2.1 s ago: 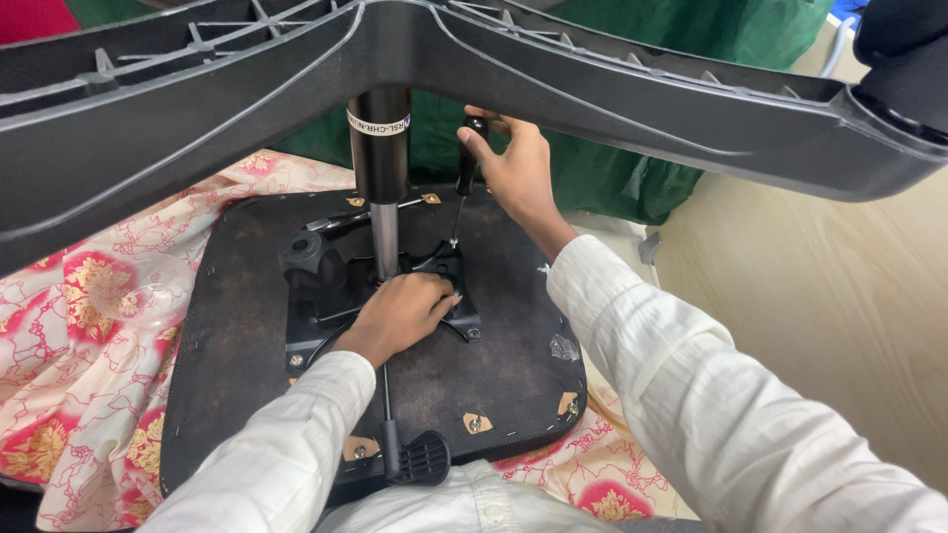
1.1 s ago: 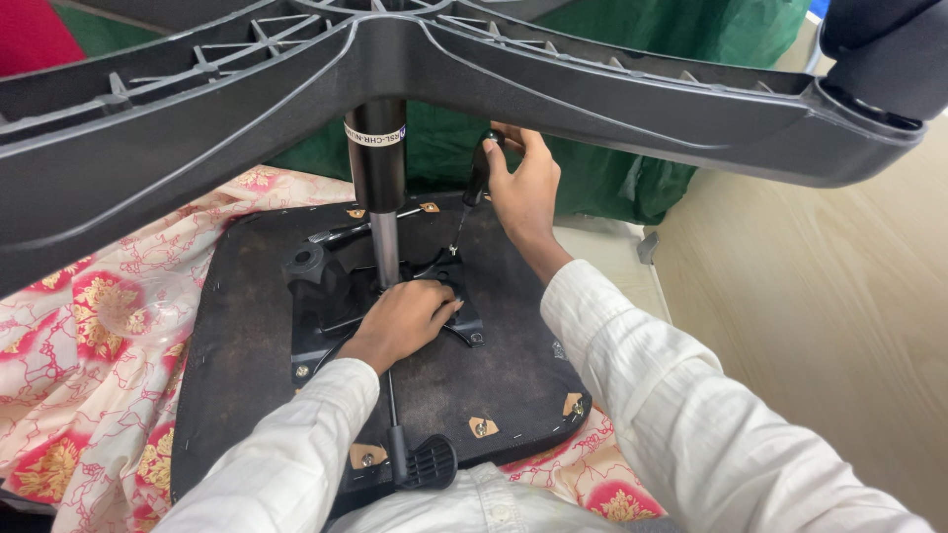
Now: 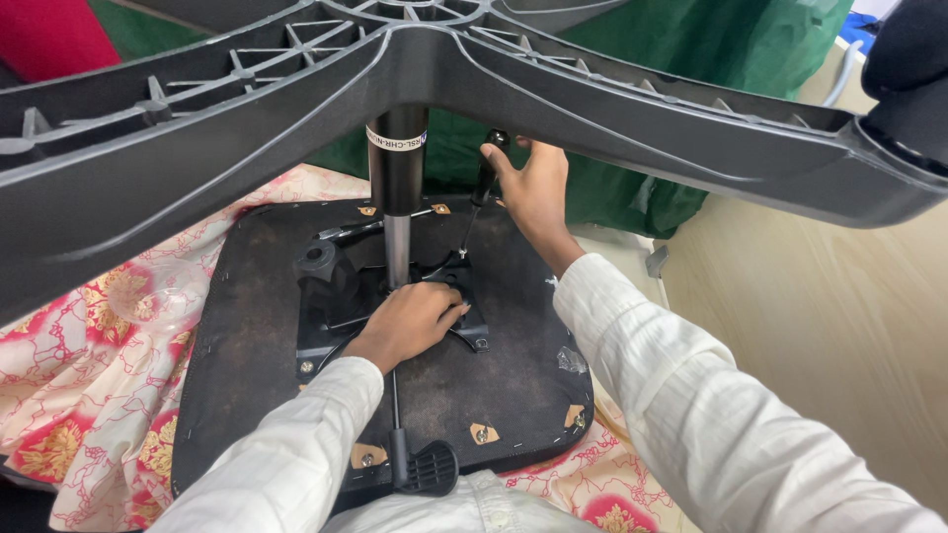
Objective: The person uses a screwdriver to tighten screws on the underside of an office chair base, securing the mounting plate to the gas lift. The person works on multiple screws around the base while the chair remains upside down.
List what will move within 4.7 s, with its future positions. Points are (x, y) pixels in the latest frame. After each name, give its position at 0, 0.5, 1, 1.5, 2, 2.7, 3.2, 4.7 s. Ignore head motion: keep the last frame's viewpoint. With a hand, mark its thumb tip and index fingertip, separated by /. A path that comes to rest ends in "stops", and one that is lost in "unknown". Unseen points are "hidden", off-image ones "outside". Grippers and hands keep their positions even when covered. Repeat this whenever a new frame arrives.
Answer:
left hand: (464, 308)/(456, 309) (464, 309)/(456, 311) (465, 309)/(457, 310) (465, 308)/(457, 310) (465, 307)/(456, 309) (465, 309)/(455, 311) (464, 311)/(453, 314) (451, 269)/(441, 250)
right hand: (485, 149)/(512, 129) (480, 143)/(500, 132) (477, 156)/(504, 151) (485, 154)/(511, 144) (489, 153)/(512, 140) (480, 151)/(500, 133) (480, 147)/(497, 123) (474, 153)/(487, 163)

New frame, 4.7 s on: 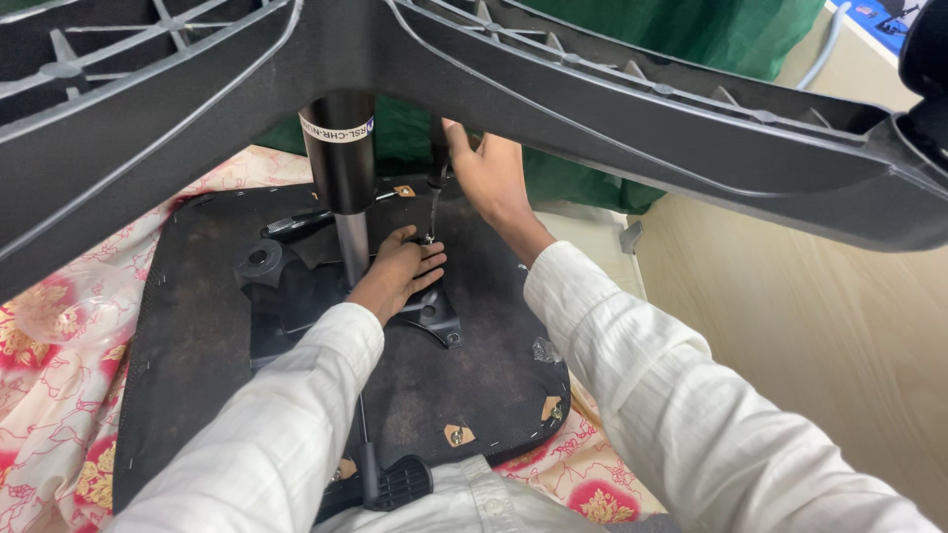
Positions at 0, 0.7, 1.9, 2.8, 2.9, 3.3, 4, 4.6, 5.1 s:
black-handled screwdriver: (437, 172) (469, 165) (468, 260) stops
right hand: (443, 123)/(458, 134) (503, 116)/(504, 108) (492, 292)/(493, 255) stops

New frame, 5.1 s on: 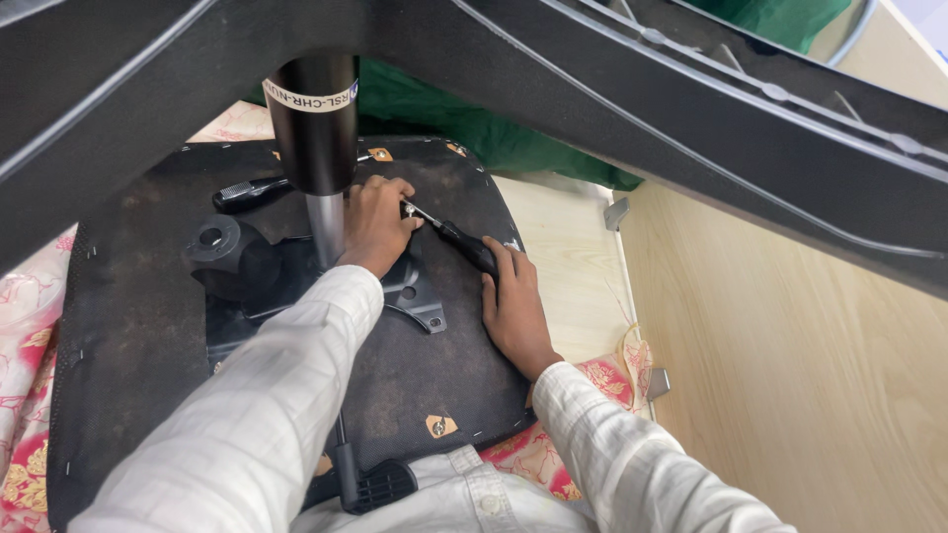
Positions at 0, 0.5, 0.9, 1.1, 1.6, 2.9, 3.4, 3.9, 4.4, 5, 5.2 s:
black-handled screwdriver: (459, 238) (462, 239) (461, 238) (462, 237) (462, 239) (478, 233) stops
right hand: (486, 278)/(489, 238) (487, 277)/(491, 235) (487, 279)/(490, 236) (487, 277)/(490, 236) (483, 275)/(492, 240) (488, 275)/(506, 246) stops

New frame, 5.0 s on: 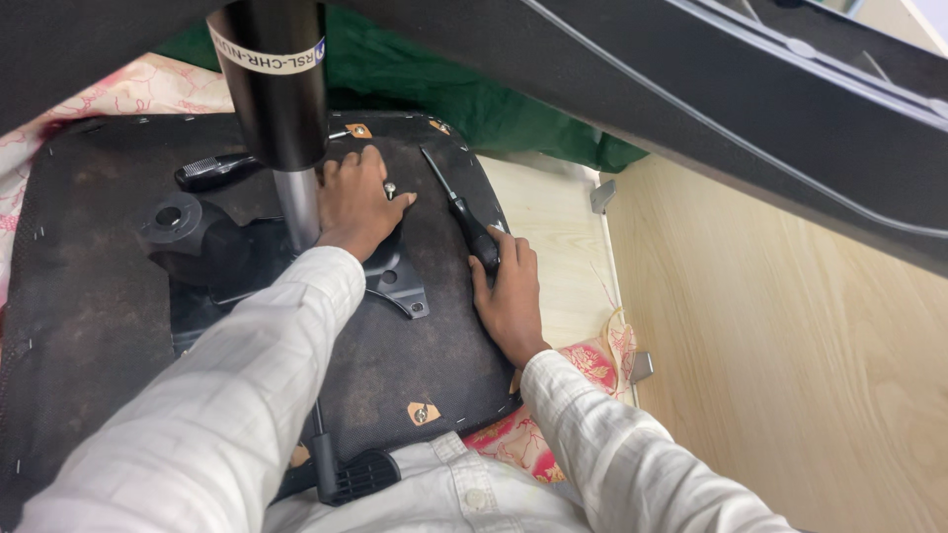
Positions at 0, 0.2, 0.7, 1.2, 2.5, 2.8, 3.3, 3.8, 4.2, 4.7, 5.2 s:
silver screw: (390, 188) (391, 190) (388, 187) (386, 188) (386, 192) (381, 181) (407, 195) (419, 262) (444, 289) (435, 330) (453, 355)
left hand: (411, 193)/(378, 172) (394, 196)/(397, 185) (385, 187)/(385, 182) (392, 191)/(388, 181) (393, 195)/(389, 167) (389, 183)/(367, 164) (426, 199)/(382, 179) (434, 245)/(411, 244) (449, 273)/(441, 271) (442, 309)/(434, 304) (429, 376)/(430, 361)
right hand: (473, 261)/(492, 229) (473, 260)/(492, 228) (471, 260)/(490, 227) (472, 262)/(489, 229) (472, 262)/(489, 229) (471, 261)/(489, 227) (476, 269)/(494, 231) (488, 280)/(496, 243) (449, 275)/(447, 256) (443, 327)/(437, 307) (459, 351)/(459, 334)

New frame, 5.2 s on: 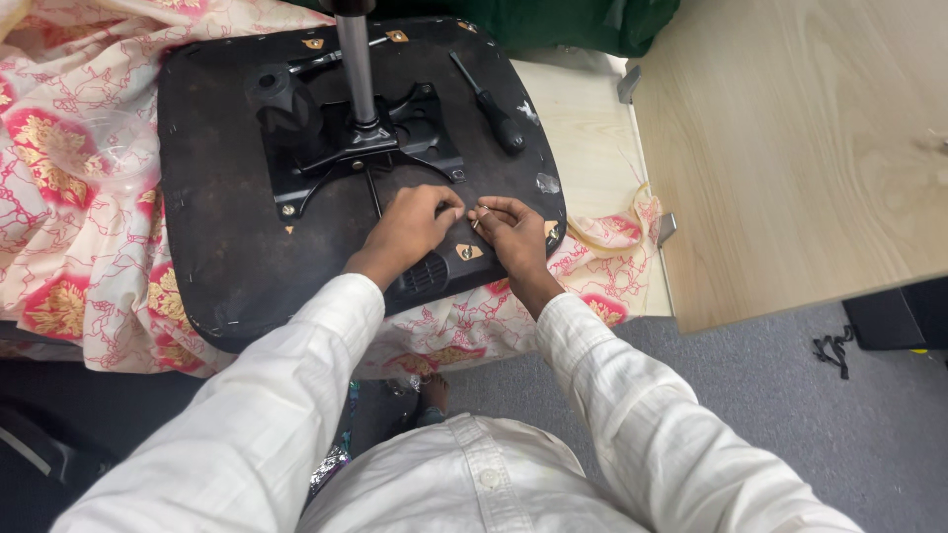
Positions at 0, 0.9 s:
silver screw: (477, 218) (608, 213)
left hand: (459, 213)/(458, 208) (452, 188)/(445, 194)
right hand: (481, 212)/(480, 202) (639, 198)/(605, 198)

